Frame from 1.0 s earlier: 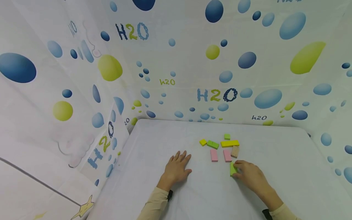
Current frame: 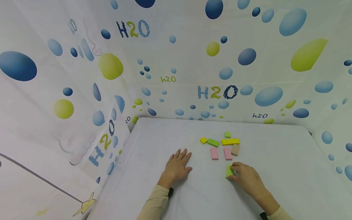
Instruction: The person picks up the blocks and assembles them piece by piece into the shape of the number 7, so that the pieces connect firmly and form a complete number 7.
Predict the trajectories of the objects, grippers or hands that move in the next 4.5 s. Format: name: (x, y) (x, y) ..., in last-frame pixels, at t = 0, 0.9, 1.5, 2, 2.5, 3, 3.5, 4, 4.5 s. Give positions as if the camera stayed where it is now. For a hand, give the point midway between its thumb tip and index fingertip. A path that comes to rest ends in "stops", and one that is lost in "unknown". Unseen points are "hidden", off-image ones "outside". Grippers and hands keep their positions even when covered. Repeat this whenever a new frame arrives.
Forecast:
light green rectangular block: (229, 172) (224, 177) stops
right hand: (225, 174) (220, 179) (218, 183) (217, 182) (220, 171) (222, 162) (223, 158) (222, 155) (222, 153)

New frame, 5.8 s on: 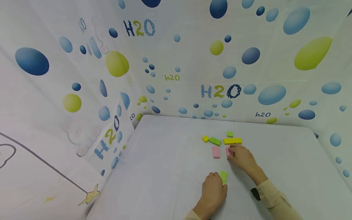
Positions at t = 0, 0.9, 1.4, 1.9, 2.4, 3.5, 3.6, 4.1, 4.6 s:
pink rectangular block: (228, 153) (228, 156) (227, 159) (227, 160) (226, 161) stops
right hand: (224, 153) (223, 158) (222, 161) (222, 163) (221, 166) stops

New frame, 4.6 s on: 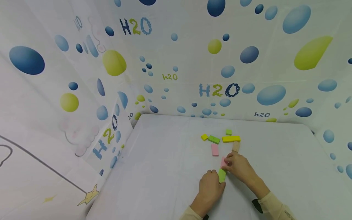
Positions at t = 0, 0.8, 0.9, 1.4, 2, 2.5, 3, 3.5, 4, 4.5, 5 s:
right hand: (220, 167) (219, 168) (219, 168) (218, 170) (217, 169) (217, 158) (215, 150) (211, 150) (211, 150) (213, 151) (215, 151)

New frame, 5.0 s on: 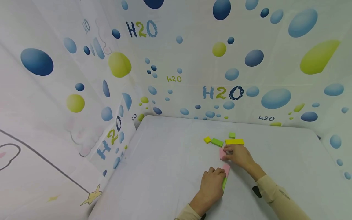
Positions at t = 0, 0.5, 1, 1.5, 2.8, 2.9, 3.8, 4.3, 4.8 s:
pink rectangular block: (223, 154) (226, 155) (227, 156) (228, 158) stops
right hand: (219, 154) (222, 156) (223, 159) (224, 160) (224, 160) (224, 160) (224, 159) (225, 152) (229, 145)

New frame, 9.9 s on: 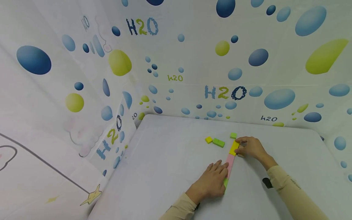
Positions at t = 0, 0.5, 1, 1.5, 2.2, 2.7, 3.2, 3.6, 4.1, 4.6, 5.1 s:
right hand: (231, 146) (230, 146) (230, 146) (230, 146) (231, 146) (232, 141) (231, 137) stops

